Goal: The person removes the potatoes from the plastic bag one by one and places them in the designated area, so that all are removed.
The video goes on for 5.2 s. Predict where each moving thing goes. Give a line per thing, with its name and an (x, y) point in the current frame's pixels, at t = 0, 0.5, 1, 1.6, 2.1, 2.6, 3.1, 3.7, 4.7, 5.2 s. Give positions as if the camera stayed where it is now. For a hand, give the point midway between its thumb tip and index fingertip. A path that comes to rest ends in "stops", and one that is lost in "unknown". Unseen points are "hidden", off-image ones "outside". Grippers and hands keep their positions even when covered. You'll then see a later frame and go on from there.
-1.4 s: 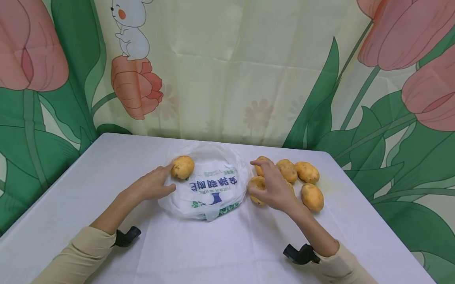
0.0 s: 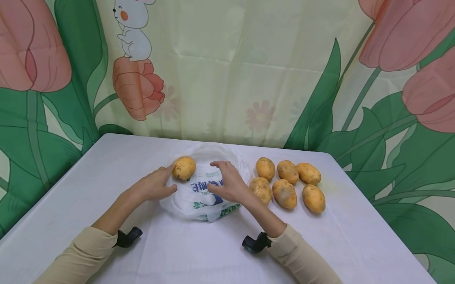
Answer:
yellow potato: (184, 168) (184, 168) (184, 168) (184, 168) (184, 168) (184, 168) (183, 168) (183, 169) (194, 168) (196, 167)
right hand: (211, 175) (204, 172) (199, 170) (193, 168) (189, 167) (187, 167) (186, 168) (186, 169) (198, 168) (200, 168)

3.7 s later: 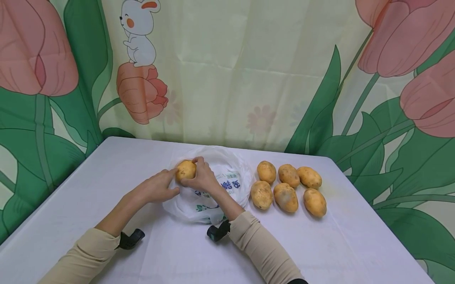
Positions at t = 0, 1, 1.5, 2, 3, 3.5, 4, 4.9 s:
yellow potato: (186, 171) (197, 170) (199, 169) (201, 170) (213, 178) (222, 179) (230, 179) (248, 179)
right hand: (189, 171) (201, 171) (202, 170) (205, 172) (219, 181) (227, 182) (235, 181) (254, 183)

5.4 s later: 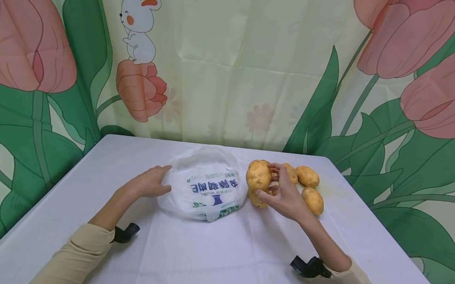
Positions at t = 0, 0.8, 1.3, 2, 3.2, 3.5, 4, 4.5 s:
yellow potato: (259, 176) (280, 179) (286, 184) (300, 188) (326, 188) (332, 190) (338, 196) (335, 202)
right hand: (266, 180) (289, 182) (295, 187) (309, 191) (336, 192) (341, 194) (346, 200) (343, 204)

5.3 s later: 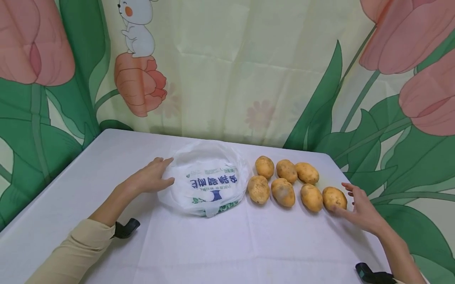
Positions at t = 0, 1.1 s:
left hand: (174, 170) (183, 163)
right hand: (340, 196) (304, 185)

